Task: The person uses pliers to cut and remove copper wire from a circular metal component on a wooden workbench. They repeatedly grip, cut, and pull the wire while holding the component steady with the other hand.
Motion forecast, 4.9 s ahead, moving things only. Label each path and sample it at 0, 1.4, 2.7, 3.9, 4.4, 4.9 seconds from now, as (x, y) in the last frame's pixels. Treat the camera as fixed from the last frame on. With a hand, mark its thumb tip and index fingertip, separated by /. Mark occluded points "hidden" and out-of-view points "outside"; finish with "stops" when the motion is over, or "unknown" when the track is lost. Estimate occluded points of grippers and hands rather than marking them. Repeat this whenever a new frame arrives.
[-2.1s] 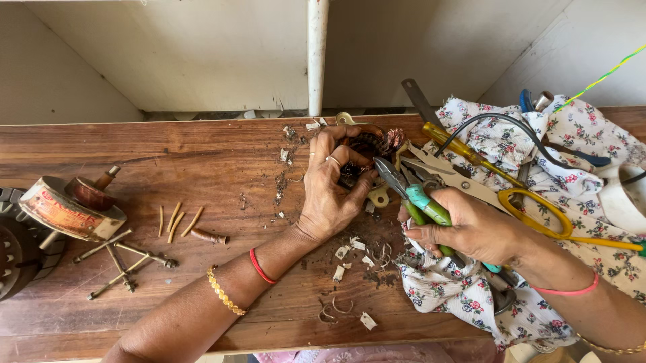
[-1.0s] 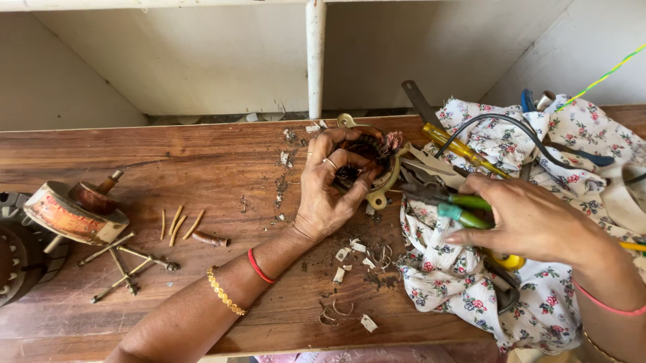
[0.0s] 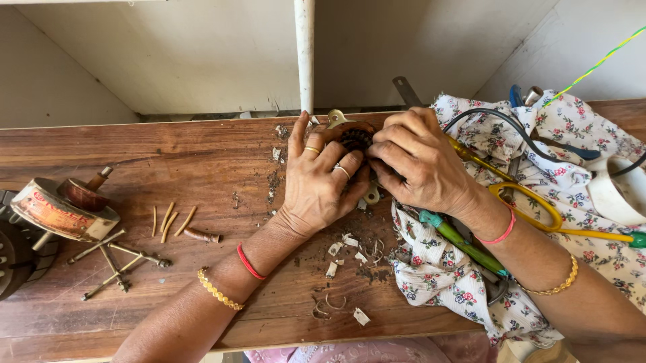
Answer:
green-handled pliers: (440, 223) (440, 223) (440, 223) (440, 223) (438, 217) (447, 201)
left hand: (363, 171)/(359, 152) (362, 171)/(358, 147) (367, 184)/(351, 148) (366, 178)/(329, 115) (366, 184)/(350, 159) (363, 189)/(335, 134)
right hand: (376, 166)/(376, 151) (377, 169)/(373, 140) (375, 166)/(370, 144) (407, 199)/(418, 157) (416, 225)/(423, 190) (417, 191)/(412, 161)

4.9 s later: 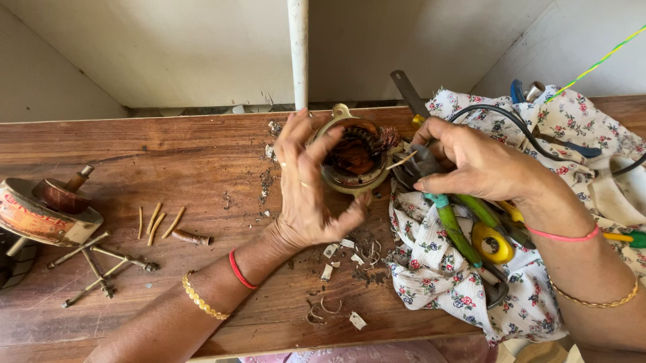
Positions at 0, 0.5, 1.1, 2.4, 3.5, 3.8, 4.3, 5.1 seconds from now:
green-handled pliers: (446, 201) (427, 215) (411, 209) (422, 148) (417, 185) (415, 185) (413, 186) (415, 170)
left hand: (360, 187)/(331, 131) (385, 215)/(378, 173) (378, 224)/(411, 195) (346, 159)/(316, 120) (351, 167)/(347, 155) (353, 166)/(348, 154) (353, 169)/(345, 157) (357, 168)/(347, 161)
right hand: (414, 189)/(409, 159) (402, 202)/(390, 187) (417, 173)/(403, 158) (438, 210)/(434, 198) (447, 221)/(422, 224) (445, 220)/(421, 223) (441, 216)/(422, 222) (451, 194)/(440, 201)

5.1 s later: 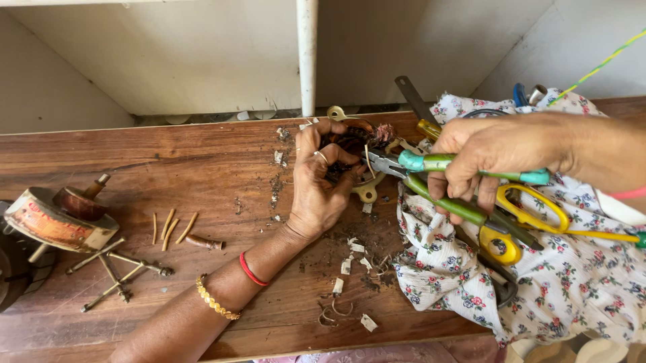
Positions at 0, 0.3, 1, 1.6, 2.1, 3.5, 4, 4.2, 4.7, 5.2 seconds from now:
green-handled pliers: (420, 173) (409, 192) (414, 192) (412, 193) (411, 189) (426, 206) stops
left hand: (362, 172)/(352, 165) (361, 173)/(351, 164) (360, 173)/(351, 162) (361, 173)/(352, 163) (359, 172)/(355, 161) (347, 155)/(346, 153) (345, 155)/(342, 152) (364, 185)/(341, 156) (360, 162)/(351, 160) (350, 156)/(341, 151)
right hand: (456, 196)/(446, 203) (426, 230)/(419, 230) (425, 229)/(409, 208) (408, 237)/(408, 224) (406, 223)/(398, 216) (377, 155)/(379, 150) (384, 147)/(383, 145) (378, 160)/(375, 142) (377, 155)/(384, 153) (381, 152)/(382, 145)

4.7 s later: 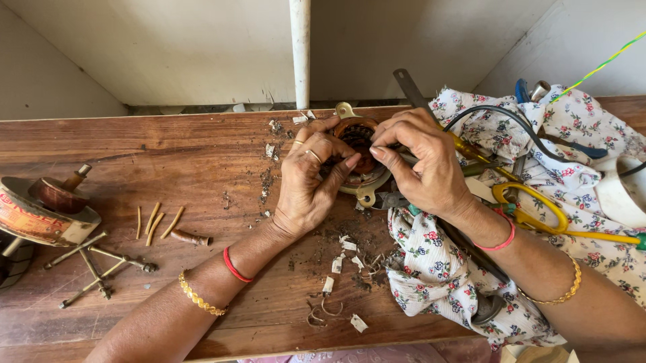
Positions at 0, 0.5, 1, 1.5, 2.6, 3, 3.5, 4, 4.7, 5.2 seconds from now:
green-handled pliers: (419, 205) (419, 205) (419, 205) (419, 205) (419, 205) (419, 205) (419, 205) (419, 205) (437, 187) (419, 184)
left hand: (356, 158)/(347, 156) (346, 152)/(336, 146) (365, 169)/(360, 157) (342, 151)/(339, 151) (362, 178)/(360, 154) (367, 174)/(360, 157) (367, 172)/(361, 160) (362, 168)/(357, 157) (352, 160)/(351, 148) (355, 160)/(348, 150)
right hand: (374, 151)/(381, 149) (378, 148)/(379, 141) (371, 155)/(379, 150) (378, 150)/(385, 150) (374, 163)/(379, 156) (374, 161)/(378, 152) (372, 162)/(375, 150) (448, 217)/(424, 162) (453, 205)/(460, 197) (443, 218)/(417, 206)

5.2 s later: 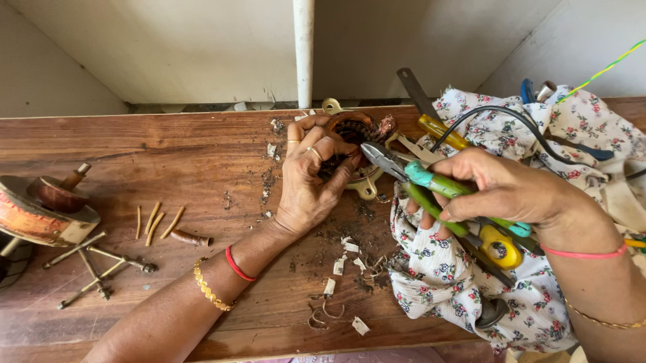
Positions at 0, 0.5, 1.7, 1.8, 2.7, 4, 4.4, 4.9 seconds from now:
green-handled pliers: (424, 186) (425, 187) (422, 189) (422, 189) (423, 159) (438, 203) (437, 204) (438, 195)
round metal motor stator with copper windings: (349, 148) (350, 149) (348, 149) (347, 149) (361, 154) stops
left hand: (357, 160)/(350, 150) (357, 159)/(350, 152) (356, 162)/(351, 154) (355, 164)/(351, 159) (366, 172)/(362, 164) (365, 169)/(367, 157) (368, 170)/(368, 159) (370, 173)/(368, 167)
right hand: (446, 219)/(419, 207) (457, 214)/(434, 213) (436, 205)/(422, 214) (433, 204)/(419, 218) (447, 194)/(427, 183) (466, 236)/(424, 216) (467, 240)/(426, 219) (472, 228)/(439, 212)

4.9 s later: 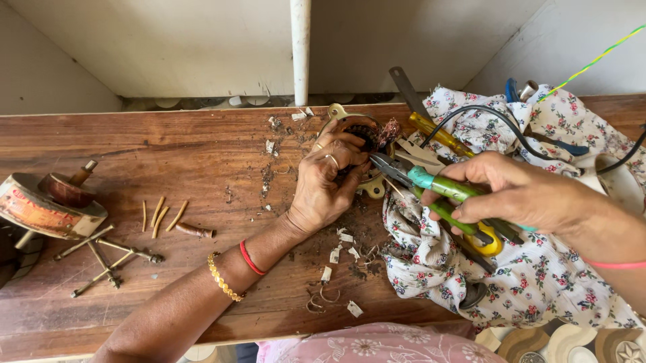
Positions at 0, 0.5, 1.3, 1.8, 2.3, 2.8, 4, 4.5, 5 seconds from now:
green-handled pliers: (425, 188) (416, 193) (407, 192) (409, 191) (408, 188) (407, 185) (404, 186) (404, 189) (408, 189)
left hand: (363, 167)/(361, 161) (361, 167)/(358, 160) (355, 166)/(356, 155) (358, 162)/(356, 152) (353, 163)/(352, 154) (352, 161)/(346, 154) (354, 167)/(357, 153) (360, 165)/(358, 153) (353, 167)/(352, 159)
right hand: (459, 218)/(429, 204) (437, 231)/(414, 205) (411, 219)/(411, 205) (399, 222)/(411, 206) (403, 219)/(402, 210) (404, 215)/(411, 212) (412, 223)/(411, 219) (395, 222)/(403, 210) (397, 221)/(390, 216)

